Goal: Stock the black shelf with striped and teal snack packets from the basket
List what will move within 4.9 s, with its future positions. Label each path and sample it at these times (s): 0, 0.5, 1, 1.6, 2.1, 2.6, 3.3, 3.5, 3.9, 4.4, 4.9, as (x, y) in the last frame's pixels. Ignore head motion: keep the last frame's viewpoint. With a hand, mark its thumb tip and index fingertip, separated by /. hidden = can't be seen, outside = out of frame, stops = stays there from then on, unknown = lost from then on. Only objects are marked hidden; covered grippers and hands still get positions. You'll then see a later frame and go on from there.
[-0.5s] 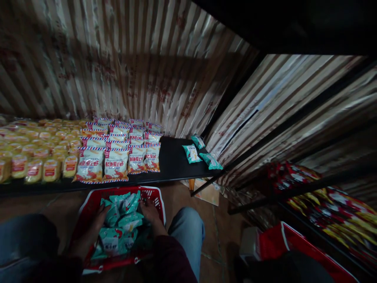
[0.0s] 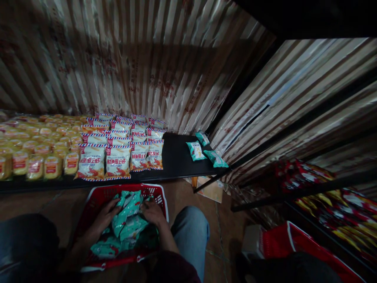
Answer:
teal snack packet: hidden hidden hidden hidden hidden hidden hidden hidden (131, 204) (127, 203) (139, 204)
left hand: (119, 205)/(120, 200) (116, 219)/(114, 213) (120, 215)/(124, 209) (111, 232)/(113, 223) (116, 216)/(114, 206) (117, 211)/(117, 203) (111, 226)/(118, 221) (112, 219)/(116, 208) (124, 212)/(123, 201) (119, 216)/(121, 207) (134, 211)/(135, 206)
right hand: (141, 204)/(138, 208) (131, 212)/(135, 197) (147, 209)/(146, 208) (140, 214)/(140, 203) (153, 229)/(155, 217) unknown

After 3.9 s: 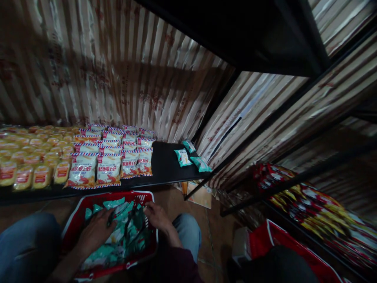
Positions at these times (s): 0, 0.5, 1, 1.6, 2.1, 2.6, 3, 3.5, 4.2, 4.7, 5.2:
teal snack packet: (122, 212) (118, 210) (130, 208) (147, 196) (141, 196) (143, 197) (138, 197) (139, 194) (134, 207) (140, 207) (153, 196)
left hand: (114, 220)/(114, 209) (109, 224)/(111, 216) (124, 215)/(126, 212) (142, 189)/(142, 187) (141, 193)/(139, 187) (138, 200)/(139, 193) (135, 199)/(135, 197) (135, 220)/(136, 198) (132, 202)/(132, 201) (139, 206)/(135, 203) (149, 190)/(147, 189)
right hand: (145, 211)/(144, 205) (123, 227)/(122, 216) (131, 215)/(134, 214) (156, 187)/(149, 189) (152, 191)/(152, 185) (151, 189)/(145, 190) (149, 188)/(146, 188) (138, 206)/(137, 195) (141, 204)/(138, 200) (149, 201)/(144, 199) (159, 198)/(153, 194)

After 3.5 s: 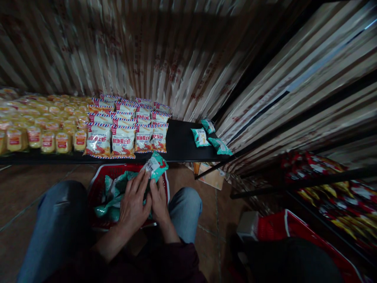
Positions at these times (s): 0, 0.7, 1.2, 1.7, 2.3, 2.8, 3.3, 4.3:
teal snack packet: (154, 168) (148, 180) (155, 181) (168, 172) (181, 150) (184, 133) (182, 125) (177, 117)
left hand: (149, 192)/(150, 172) (147, 176)/(146, 174) (154, 180)/(149, 176) (164, 165)/(161, 165) (176, 145)/(175, 148) (183, 139)/(177, 135) (183, 132)/(181, 131) (181, 123)/(181, 121)
right hand: (152, 179)/(151, 169) (155, 178)/(152, 174) (164, 176)/(158, 173) (174, 175)/(168, 170) (187, 151)/(181, 152) (189, 134)/(187, 136) (186, 127)/(187, 128) (179, 121)/(181, 118)

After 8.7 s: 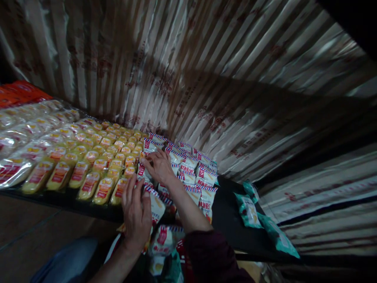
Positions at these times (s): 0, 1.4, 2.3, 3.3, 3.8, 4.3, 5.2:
striped-edge white snack packet: (148, 208) (132, 266) stops
striped-edge white snack packet: hidden (162, 209) (162, 214) (159, 217) (159, 217) (158, 226) (144, 245)
striped-edge white snack packet: (190, 200) (190, 200) (190, 200) (190, 200) (190, 200) (190, 200) (199, 211)
left hand: (146, 195)/(146, 180) (146, 191)/(142, 174) (155, 192)/(152, 176) (158, 196)/(154, 180) (158, 196)/(154, 178) (164, 202)/(160, 184) (160, 200)/(156, 183)
right hand: (142, 161)/(145, 161) (139, 166)/(145, 155) (159, 158)/(165, 151) (160, 164)/(167, 156) (165, 170)/(174, 161) (165, 179)/(174, 168) (174, 182)/(180, 173)

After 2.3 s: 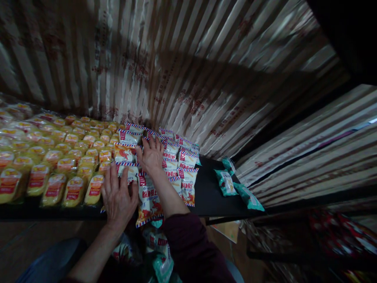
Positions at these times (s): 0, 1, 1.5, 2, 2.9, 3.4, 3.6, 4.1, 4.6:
striped-edge white snack packet: (148, 200) (147, 204) (148, 204) (148, 213) (135, 232) stops
striped-edge white snack packet: (174, 189) (174, 189) (174, 189) (174, 189) (182, 191) (178, 189) (177, 188) (174, 184) (174, 184)
left hand: (135, 182)/(129, 167) (138, 185)/(131, 170) (139, 185)/(132, 169) (145, 190)/(138, 173) (141, 189)/(135, 173) (133, 180)/(128, 166) (133, 179)/(126, 166) (131, 184)/(127, 168) (130, 180)/(126, 166)
right hand: (136, 148)/(142, 140) (138, 153)/(146, 144) (144, 159)/(153, 148) (145, 167)/(154, 155) (155, 168)/(160, 159) (147, 170)/(151, 159) (147, 171)/(150, 160) (135, 161)/(134, 151) (131, 154)/(132, 143)

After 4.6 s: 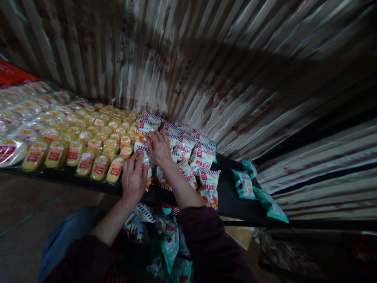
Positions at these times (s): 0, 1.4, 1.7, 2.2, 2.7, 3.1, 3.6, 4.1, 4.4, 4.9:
striped-edge white snack packet: (187, 176) (187, 176) (187, 176) (192, 181) (194, 181) (193, 180) (193, 178) (193, 178) (184, 178) (184, 176)
left hand: (146, 165)/(144, 152) (148, 165)/(141, 149) (147, 162)/(142, 147) (150, 164)/(144, 148) (162, 179)/(167, 169) (161, 176)/(165, 169) (163, 177)/(167, 170) (161, 175)/(167, 167) (161, 176)/(167, 167) (172, 190)/(181, 182)
right hand: (149, 142)/(150, 132) (148, 135)/(150, 133) (149, 132)/(150, 130) (176, 158)/(179, 149) (175, 157)/(179, 149) (174, 157)/(175, 151) (166, 145)/(168, 137) (167, 147)/(169, 139) (184, 162)/(188, 153) (182, 180)/(188, 168)

